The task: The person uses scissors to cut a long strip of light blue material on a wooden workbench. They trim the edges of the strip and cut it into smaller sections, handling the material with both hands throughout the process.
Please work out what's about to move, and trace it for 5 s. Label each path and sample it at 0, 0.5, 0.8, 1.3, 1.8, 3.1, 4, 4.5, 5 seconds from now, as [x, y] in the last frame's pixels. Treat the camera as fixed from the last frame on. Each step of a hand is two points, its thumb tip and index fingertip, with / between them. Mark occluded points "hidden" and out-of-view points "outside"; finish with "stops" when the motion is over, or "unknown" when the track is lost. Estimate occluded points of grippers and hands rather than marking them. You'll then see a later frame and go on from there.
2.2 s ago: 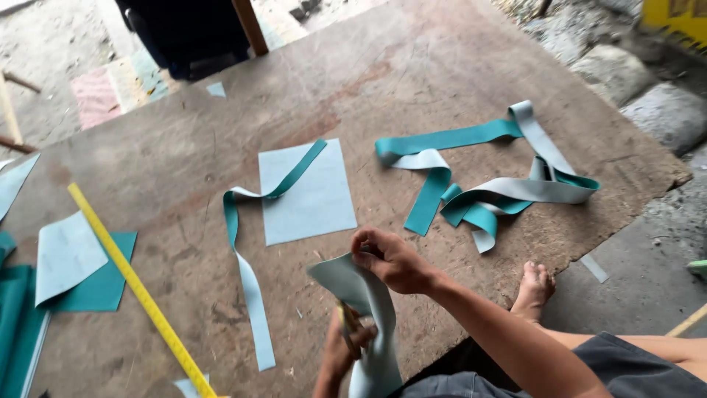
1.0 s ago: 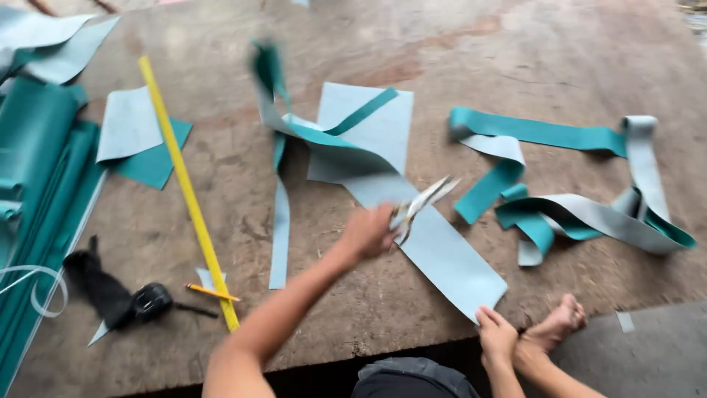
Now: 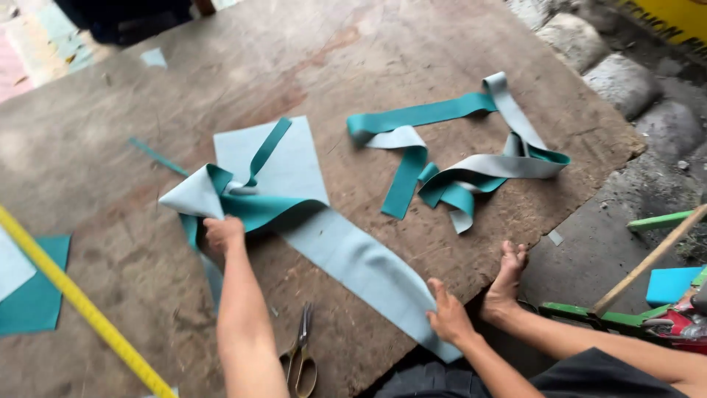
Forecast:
gold-handled scissors: [300, 354] [300, 354] [300, 354] [291, 348] [341, 394] outside outside outside outside
long wide light blue strip with teal reverse: [320, 234] [243, 223] [293, 242] [290, 251] [335, 304] [374, 338] [376, 343] [376, 345] [370, 338]
left hand: [226, 214]/[210, 226] [237, 148]/[221, 130] [279, 316]/[272, 311] [314, 364]/[293, 359] outside outside outside outside outside
right hand: [428, 313]/[429, 282] [353, 275]/[372, 234] [365, 326]/[374, 290] [380, 359]/[380, 306] [407, 370]/[385, 335] outside/[409, 363] [430, 393]/[408, 366] [433, 392]/[410, 357] [436, 390]/[415, 365]

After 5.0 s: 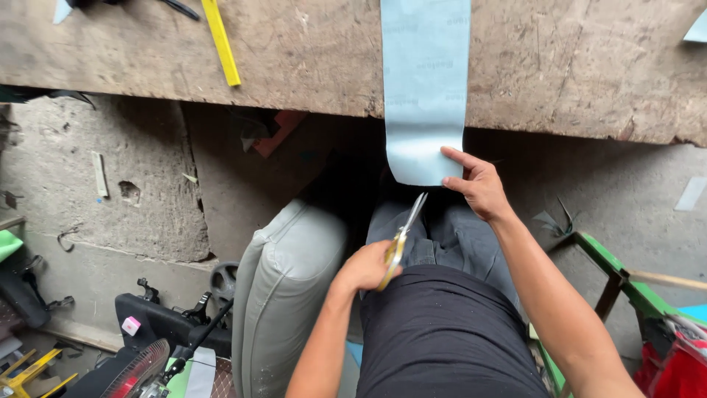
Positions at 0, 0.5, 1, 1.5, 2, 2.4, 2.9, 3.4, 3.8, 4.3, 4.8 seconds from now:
gold-handled scissors: [402, 238] [342, 194] [355, 65] outside [308, 142] [339, 196] [345, 181] stops
long wide light blue strip with teal reverse: [425, 83] [427, 10] outside hidden outside [371, 34] [370, 51] [371, 62] [372, 63] stops
left hand: [399, 268]/[395, 255] [364, 214]/[351, 204] [397, 81]/[381, 72] outside [327, 159]/[318, 157] [334, 227]/[342, 209] [340, 210]/[350, 192] [339, 214]/[350, 198] [340, 216]/[348, 204] [342, 214]/[349, 205] [345, 215]/[348, 208]
right hand: [443, 182]/[445, 147] [439, 167]/[444, 130] [433, 102]/[424, 51] outside [359, 118]/[366, 89] [358, 133]/[367, 98] [356, 145]/[370, 107] [357, 151]/[371, 113] stops

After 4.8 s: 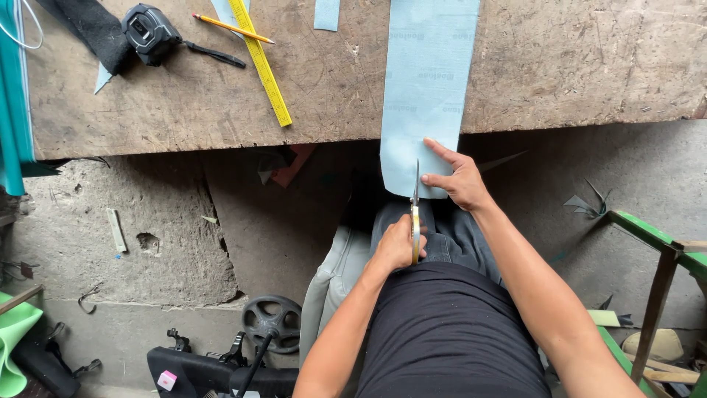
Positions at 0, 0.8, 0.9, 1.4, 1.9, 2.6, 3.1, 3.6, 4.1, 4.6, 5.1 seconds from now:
gold-handled scissors: [415, 211] [418, 210] [418, 212] [419, 211] [421, 207] [417, 203] [416, 197] [422, 204] stops
long wide light blue strip with teal reverse: [428, 92] [427, 91] [428, 91] [427, 82] [426, 67] outside outside [424, 73] [420, 80] [420, 77] [419, 73]
left hand: [422, 243]/[420, 235] [425, 242]/[423, 231] [424, 245]/[424, 233] [428, 243]/[427, 231] [429, 242]/[428, 228] [444, 227]/[427, 218] [437, 232]/[421, 210] [431, 247]/[428, 214] stops
right hand: [421, 179]/[429, 139] [423, 181]/[431, 143] [424, 183]/[431, 144] [426, 174]/[434, 135] [427, 174]/[434, 138] [423, 167]/[424, 140] [423, 164]/[427, 137] [426, 171]/[435, 133] [421, 181]/[430, 142] [424, 178]/[430, 139] [424, 176]/[430, 140]

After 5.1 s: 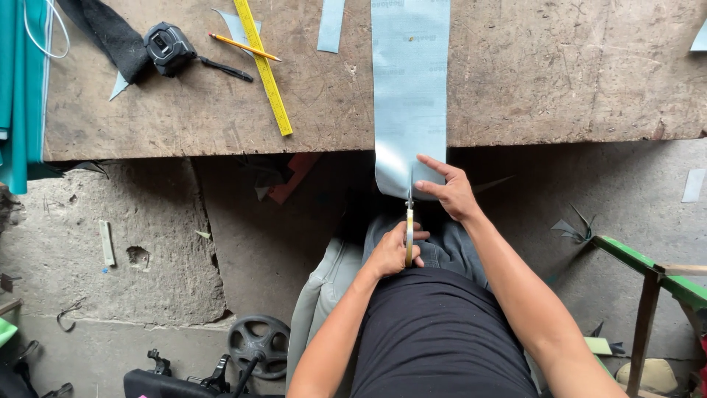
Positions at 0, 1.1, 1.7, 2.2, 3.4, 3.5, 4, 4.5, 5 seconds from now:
long wide light blue strip with teal reverse: [410, 94] [410, 94] [411, 89] [412, 88] [412, 74] stops
right hand: [414, 188]/[420, 155] [413, 203]/[416, 165] [414, 191]/[418, 156] [413, 189]/[417, 154] [414, 181]/[417, 150] [413, 185]/[417, 151] [411, 180]/[416, 148] stops

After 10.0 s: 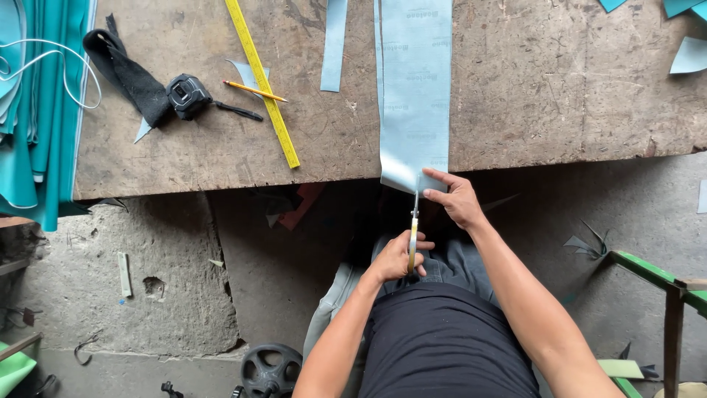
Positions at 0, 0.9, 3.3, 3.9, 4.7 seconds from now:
gold-handled scissors: [414, 223] [417, 216] [401, 202] stops
long wide light blue strip with teal reverse: [415, 97] [420, 98] [413, 81] stops
left hand: [419, 262]/[423, 239] [422, 253]/[427, 229] [406, 236]/[408, 217] [414, 236]/[410, 221] [415, 240]/[415, 225]
right hand: [423, 194]/[427, 168] [424, 202]/[429, 166] outside [470, 283]/[470, 290] [414, 180]/[422, 157]

